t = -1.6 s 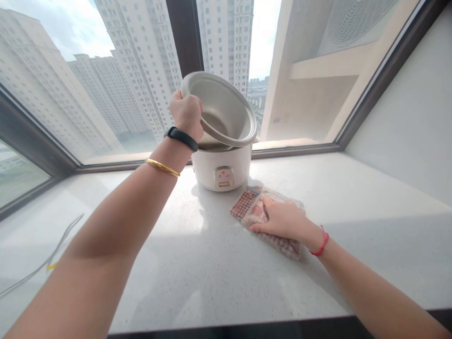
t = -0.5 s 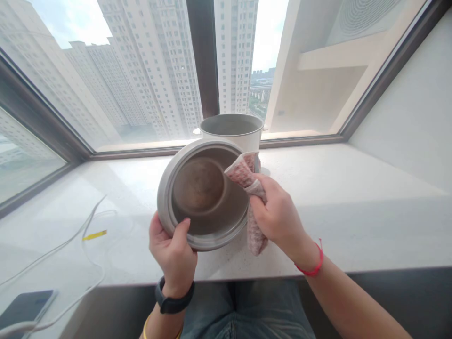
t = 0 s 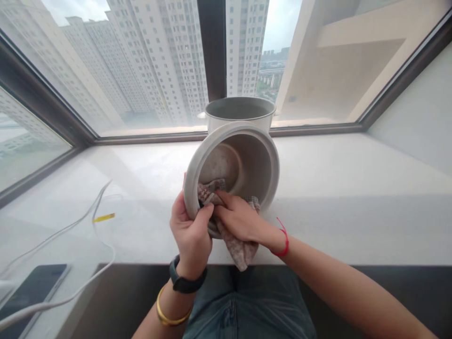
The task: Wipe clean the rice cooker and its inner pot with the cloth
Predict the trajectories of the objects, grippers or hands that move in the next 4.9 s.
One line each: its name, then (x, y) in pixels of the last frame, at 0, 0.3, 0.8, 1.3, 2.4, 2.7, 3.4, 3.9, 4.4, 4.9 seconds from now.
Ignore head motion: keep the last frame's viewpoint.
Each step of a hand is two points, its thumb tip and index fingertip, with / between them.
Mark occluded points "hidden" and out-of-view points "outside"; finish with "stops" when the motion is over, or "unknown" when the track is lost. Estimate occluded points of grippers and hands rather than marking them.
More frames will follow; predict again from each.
metal inner pot: (232, 174) (231, 181) (244, 180) (237, 171) (248, 168) (242, 167) (237, 181) (240, 184) (241, 191) (222, 187)
checkered cloth: (232, 224) (242, 213) (240, 218) (236, 211) (257, 207) (245, 209) (238, 215) (223, 196) (263, 183) (277, 189)
left hand: (211, 202)/(193, 190) (201, 202)/(185, 185) (220, 188)/(202, 160) (206, 208)/(199, 206) unknown
right hand: (215, 206)/(211, 209) (222, 228)/(222, 218) (235, 249)/(219, 227) (233, 242)/(223, 220) (251, 232)/(240, 222) (243, 233)/(231, 223) (226, 256)/(224, 235) (201, 201)/(198, 187) (245, 189)/(241, 173) (278, 201)/(278, 176)

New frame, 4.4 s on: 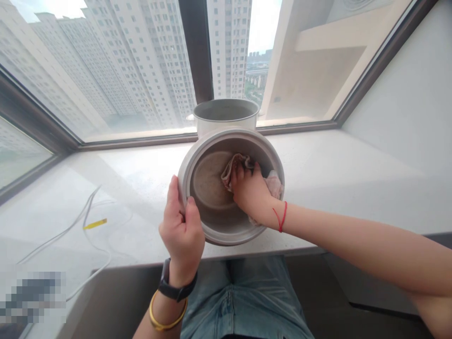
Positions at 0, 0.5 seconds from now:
metal inner pot: (230, 186) (213, 184)
checkered cloth: (251, 179) (262, 183)
left hand: (192, 201)/(172, 179) (178, 194)/(157, 174)
right hand: (235, 186)/(231, 171) (264, 194)/(263, 171)

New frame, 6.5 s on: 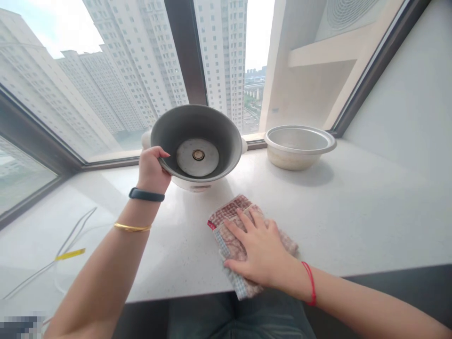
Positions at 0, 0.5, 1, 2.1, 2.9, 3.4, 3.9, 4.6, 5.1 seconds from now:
white rice cooker body: hidden (199, 177) (215, 180) (194, 177) (199, 175) (215, 175) (218, 177) (212, 176) (214, 178)
checkered cloth: (249, 245) (235, 181) (196, 221) (212, 216) (229, 207) (214, 215) (199, 164) (229, 165) (274, 181)
right hand: (229, 257)/(227, 220) (237, 193)/(229, 176) (185, 192)/(180, 206) (217, 232)/(203, 221) (234, 224)/(222, 214) (222, 226)/(214, 229) (191, 169)/(182, 156) (226, 170)/(221, 161) (233, 201)/(228, 208)

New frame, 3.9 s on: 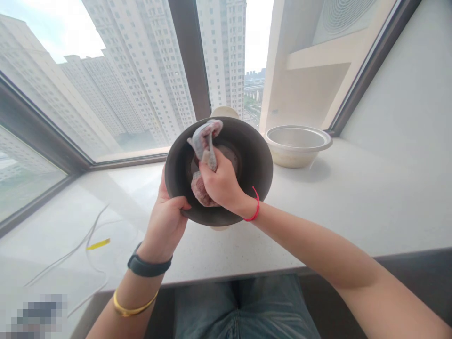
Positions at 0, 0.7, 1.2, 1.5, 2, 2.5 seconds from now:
white rice cooker body: (222, 171) (218, 170) (219, 172) (223, 175) (219, 161) hidden
checkered cloth: (206, 160) (232, 162) (273, 175) (236, 128) (275, 157) (268, 155)
left hand: (192, 205)/(178, 166) (193, 204)/(180, 165) (191, 205)/(181, 165) (194, 202)/(187, 164) (192, 182)/(190, 151) unknown
right hand: (199, 164)/(191, 153) (229, 166)/(225, 159) (236, 194)/(232, 200) (223, 152)/(211, 160) (274, 160)/(270, 143) (261, 161)/(265, 145)

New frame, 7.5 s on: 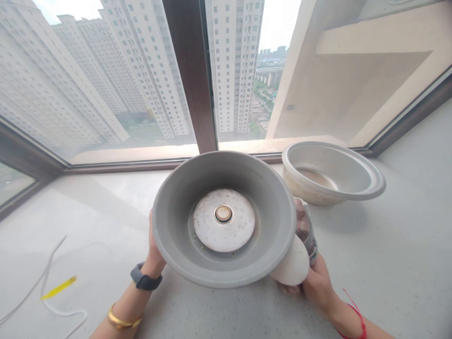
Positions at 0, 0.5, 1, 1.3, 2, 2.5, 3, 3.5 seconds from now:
white rice cooker body: hidden (224, 219) (223, 209) (250, 196) (252, 213) (228, 187) (225, 210) (226, 205)
checkered cloth: hidden hidden hidden (236, 243) (210, 246) (245, 236) (290, 211) (352, 275)

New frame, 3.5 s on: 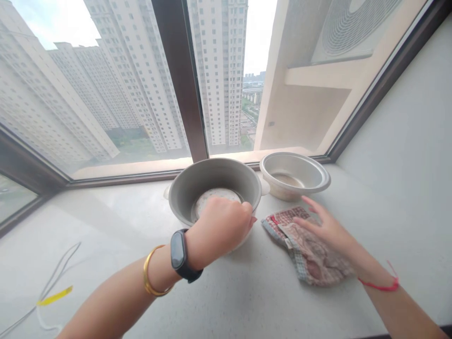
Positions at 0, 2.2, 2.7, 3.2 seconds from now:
metal inner pot: (294, 176) (279, 160) (305, 155) (299, 151)
white rice cooker body: (215, 198) (275, 188) (302, 178) (296, 174)
left hand: (251, 218)/(238, 221) (229, 168)/(213, 156) (270, 166)/(249, 153) (261, 167)/(248, 156)

